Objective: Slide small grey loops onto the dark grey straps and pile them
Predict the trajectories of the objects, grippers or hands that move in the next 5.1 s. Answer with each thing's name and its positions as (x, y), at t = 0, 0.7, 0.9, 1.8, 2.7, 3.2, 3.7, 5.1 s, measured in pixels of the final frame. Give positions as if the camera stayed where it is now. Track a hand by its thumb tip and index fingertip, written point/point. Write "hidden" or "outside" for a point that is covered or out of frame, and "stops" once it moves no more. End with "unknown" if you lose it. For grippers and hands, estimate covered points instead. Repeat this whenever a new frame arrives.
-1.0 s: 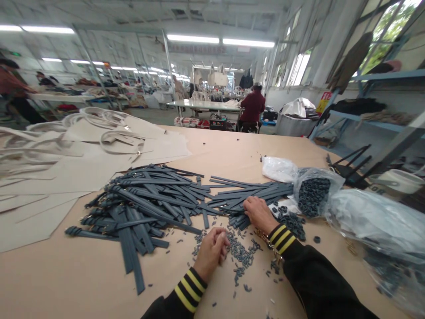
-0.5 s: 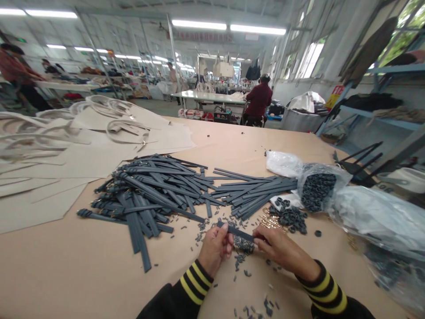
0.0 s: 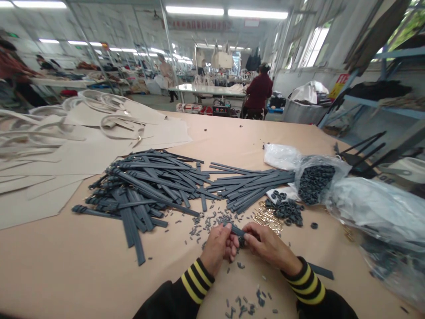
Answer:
dark grey strap: (239, 233) (240, 234) (239, 235) (243, 231) (276, 209) (295, 197) (281, 203) (243, 227)
bunch of gold metal buckles: (267, 219) (267, 219) (267, 219) (267, 219) (267, 219) (267, 219) (254, 211) (257, 221)
left hand: (233, 223)/(237, 240) (234, 224)/(234, 235) (235, 225)/(234, 235) (241, 237)/(245, 237) (246, 234)/(247, 241) (287, 218)/(293, 211) (289, 219)/(293, 217) (230, 225)/(225, 225)
right hand: (247, 237)/(243, 238) (246, 236)/(243, 242) (244, 239)/(243, 242) (245, 238)/(244, 238) (250, 234)/(248, 234) (303, 205)/(300, 205) (287, 209)/(282, 210) (249, 233)/(247, 240)

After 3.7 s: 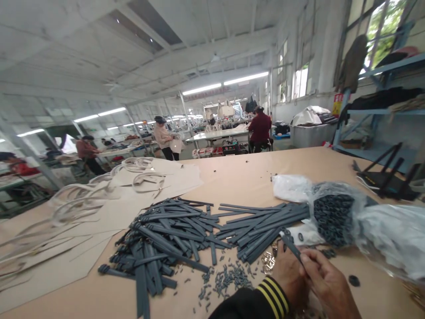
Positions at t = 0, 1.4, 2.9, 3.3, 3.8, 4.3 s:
dark grey strap: (294, 248) (254, 285) (249, 296) (254, 296) (260, 296) (294, 246)
bunch of gold metal buckles: (269, 261) (264, 276) stops
left hand: (313, 271)/(318, 268) (237, 283)/(234, 283) (249, 297)/(251, 296) (252, 301)/(253, 312) (237, 292)/(240, 304) (267, 292)/(269, 295)
right hand: (300, 257)/(299, 258) (259, 294)/(261, 305) (256, 317)/(255, 318) (255, 309)/(259, 315) (273, 303)/(275, 318) (298, 258)/(297, 265)

